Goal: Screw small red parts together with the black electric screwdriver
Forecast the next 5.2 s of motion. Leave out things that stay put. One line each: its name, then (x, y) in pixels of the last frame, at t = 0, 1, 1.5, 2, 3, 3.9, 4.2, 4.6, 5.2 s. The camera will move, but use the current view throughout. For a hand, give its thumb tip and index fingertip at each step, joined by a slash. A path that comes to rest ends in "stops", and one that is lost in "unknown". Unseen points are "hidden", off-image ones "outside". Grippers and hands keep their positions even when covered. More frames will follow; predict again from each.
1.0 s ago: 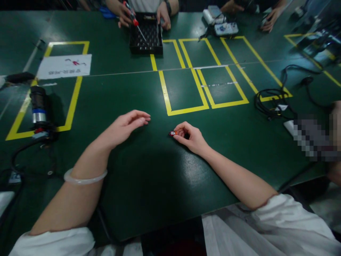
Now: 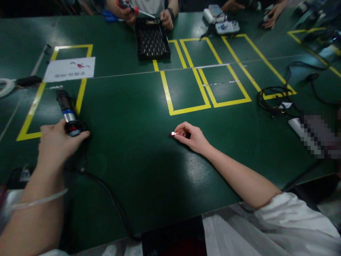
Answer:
black electric screwdriver: (68, 114) (171, 110) (172, 111) (173, 110) hidden (67, 110) stops
small red part: (174, 134) (180, 128) (176, 129) (175, 128) hidden hidden (175, 137) stops
left hand: (96, 131)/(81, 124) (176, 136)/(169, 116) (176, 136)/(169, 116) (176, 131)/(169, 112) unknown
right hand: (174, 137)/(176, 133) (179, 131)/(180, 130) (180, 129)/(177, 131) (183, 126)/(179, 126) (181, 129)/(178, 134) (179, 131)/(177, 135) (175, 143)/(173, 134) (177, 139)/(176, 134) (176, 136)/(176, 135)

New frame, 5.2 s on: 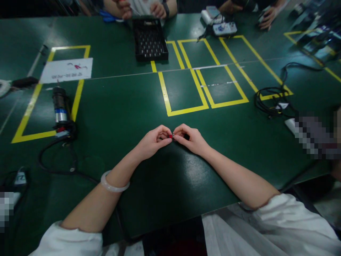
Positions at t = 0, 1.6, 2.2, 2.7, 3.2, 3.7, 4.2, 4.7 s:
black electric screwdriver: (61, 112) (61, 112) (61, 112) (99, 112) (134, 112) (167, 112) stops
small red part: (172, 136) (172, 136) (174, 134) (173, 135) (173, 135) (178, 129) (175, 129) (173, 128)
left hand: (174, 140)/(171, 136) (173, 140)/(170, 136) (143, 127)/(143, 121) unknown
right hand: (174, 138)/(174, 136) (175, 140)/(174, 137) (176, 138)/(175, 135) (175, 138)/(174, 135) (174, 139)/(174, 135) (179, 132)/(179, 128) (176, 132)/(177, 130) (181, 131)/(173, 129)

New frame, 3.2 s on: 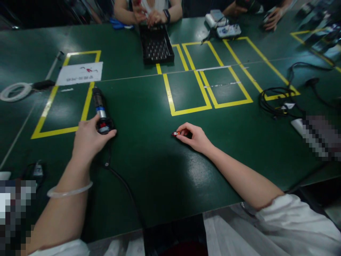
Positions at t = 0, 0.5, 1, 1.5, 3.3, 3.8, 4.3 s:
black electric screwdriver: (141, 110) (171, 110) (174, 110) (173, 110) hidden (65, 114) (65, 114)
small red part: (176, 134) (181, 128) (178, 128) (176, 127) hidden (177, 135) (178, 133)
right hand: (177, 137)/(177, 134) (182, 131)/(182, 127) (180, 130)/(180, 129) (184, 130)/(176, 128) (181, 134)/(176, 134) (176, 142)/(173, 133) (178, 137)/(177, 134)

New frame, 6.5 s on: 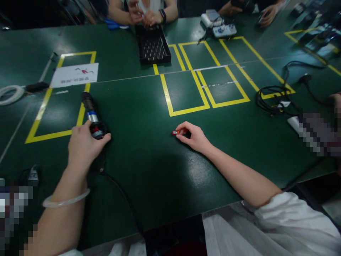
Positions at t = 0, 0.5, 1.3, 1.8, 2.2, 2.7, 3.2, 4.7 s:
black electric screwdriver: (93, 115) (164, 113) (175, 113) (172, 113) (140, 114) (70, 119) hidden (66, 118)
small red part: (176, 132) (178, 130) (177, 131) (173, 130) (141, 131) (78, 131) hidden (174, 136)
left hand: (111, 134)/(94, 122) (168, 138)/(162, 118) (175, 139)/(171, 119) (174, 132)/(167, 114) (146, 132)/(135, 116) (88, 130)/(68, 123) unknown

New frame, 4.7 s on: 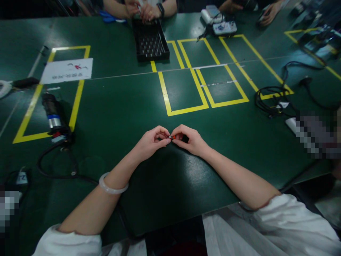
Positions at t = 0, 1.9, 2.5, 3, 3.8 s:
black electric screwdriver: (54, 118) (107, 114) (168, 116) (170, 116) (162, 115)
small red part: (172, 137) (172, 137) (176, 131) (173, 133) (160, 133)
left hand: (172, 140)/(169, 136) (124, 135)/(107, 119) (170, 139)/(164, 118) (172, 139)/(166, 119) (162, 135)/(157, 116)
right hand: (174, 141)/(172, 138) (174, 140)/(173, 136) (177, 134)/(177, 132) (176, 135)/(175, 135) (176, 138)/(171, 132)

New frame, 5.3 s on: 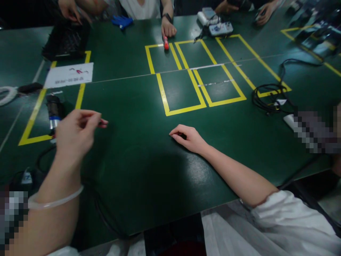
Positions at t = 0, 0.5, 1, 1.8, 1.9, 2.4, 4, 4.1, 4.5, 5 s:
black electric screwdriver: (55, 119) (55, 119) (55, 119) (55, 119) (55, 119) (55, 119) hidden (94, 115) (153, 113) (164, 115)
small red part: (102, 121) (172, 137) (173, 135) (170, 134) (170, 134) (171, 134) (172, 134) (171, 134) stops
left hand: (112, 117)/(113, 115) (171, 132)/(174, 128) (172, 136)/(172, 137) (171, 139)/(170, 134) stops

